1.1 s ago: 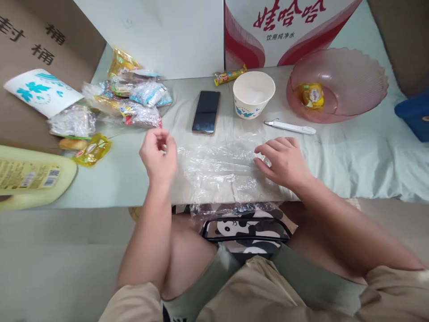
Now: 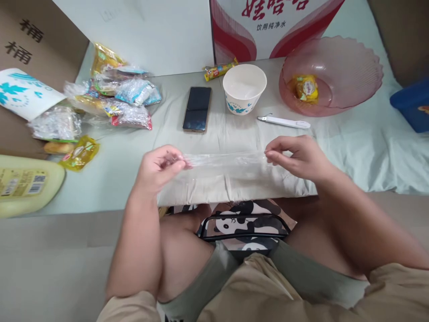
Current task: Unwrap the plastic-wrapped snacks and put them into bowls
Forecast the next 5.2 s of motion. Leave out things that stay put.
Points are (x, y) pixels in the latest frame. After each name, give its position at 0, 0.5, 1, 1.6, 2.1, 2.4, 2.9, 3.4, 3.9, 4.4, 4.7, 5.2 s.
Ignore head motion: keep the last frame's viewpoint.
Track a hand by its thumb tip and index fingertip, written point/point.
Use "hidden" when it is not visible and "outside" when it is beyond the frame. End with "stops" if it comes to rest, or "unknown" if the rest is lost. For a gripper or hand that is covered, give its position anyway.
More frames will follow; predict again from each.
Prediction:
clear plastic wrap sheet: (226, 162) (236, 181) (236, 151) (228, 169) (236, 153) (237, 148) (237, 142) (247, 152) (262, 113) hidden hidden hidden
blue and white plastic-wrapped snack: (136, 91) (136, 91) (136, 91) (136, 91) (136, 91) (136, 91) (136, 91) (136, 91) (136, 91) (136, 91) (136, 91) (162, 82)
left hand: (189, 159)/(183, 160) (215, 147)/(208, 147) (222, 136)/(230, 140) (208, 146)/(209, 155) (227, 152)/(224, 138) (224, 146)/(221, 146) (214, 145)/(207, 137) (245, 158)/(240, 140) (217, 141)/(217, 137) (214, 145)/(212, 149) (217, 153)/(217, 156) (222, 157)/(224, 158)
right hand: (262, 154)/(267, 158) (257, 151)/(253, 143) (241, 149)/(247, 152) (256, 152)/(251, 159) (251, 145)/(252, 130) (251, 144)/(249, 141) (254, 142)/(262, 132) (248, 150)/(247, 151) (257, 116)/(273, 120) unknown

